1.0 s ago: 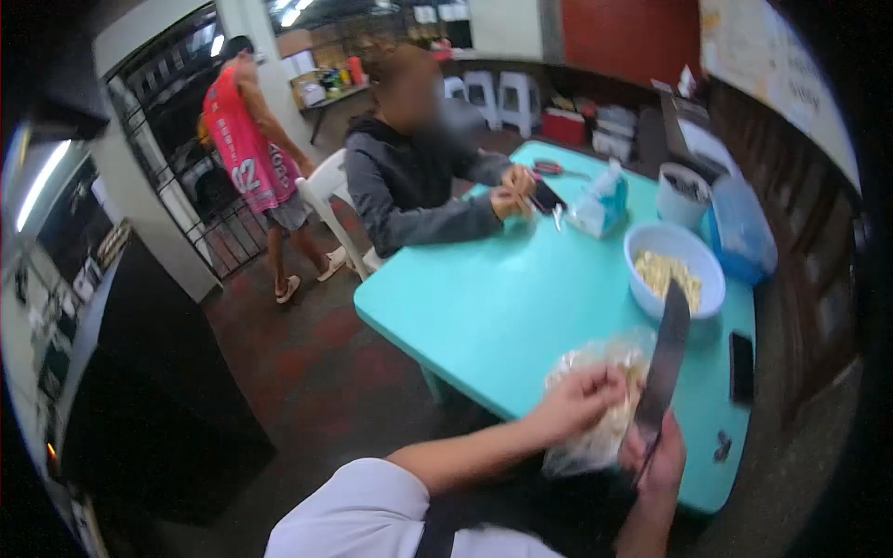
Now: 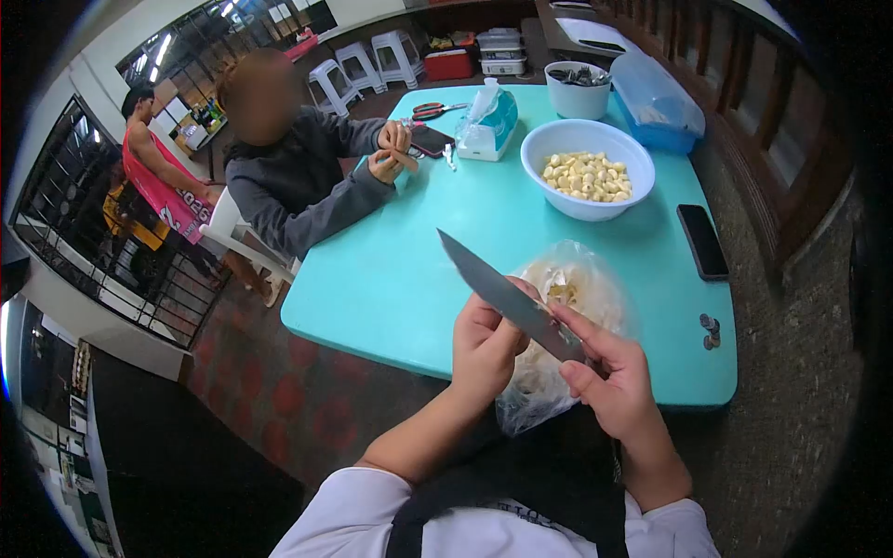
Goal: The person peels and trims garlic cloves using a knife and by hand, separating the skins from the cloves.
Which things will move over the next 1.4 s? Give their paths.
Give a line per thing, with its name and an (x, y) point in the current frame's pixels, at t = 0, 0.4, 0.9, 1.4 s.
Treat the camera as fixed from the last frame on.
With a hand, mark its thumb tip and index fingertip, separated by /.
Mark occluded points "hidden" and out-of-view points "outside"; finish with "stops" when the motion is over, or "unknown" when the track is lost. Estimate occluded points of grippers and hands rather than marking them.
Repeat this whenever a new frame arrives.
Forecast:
large kitchen knife: (519, 307) (506, 337) (532, 314) (579, 293)
garlic clove: (543, 308) (539, 322) (513, 320) (530, 315)
left hand: (528, 312)/(524, 294) (529, 332)/(525, 310) (525, 326)/(523, 307) (525, 319)/(532, 314)
right hand: (563, 367)/(560, 313) (557, 387)/(564, 317) (556, 379)/(554, 324) (608, 331)/(555, 325)

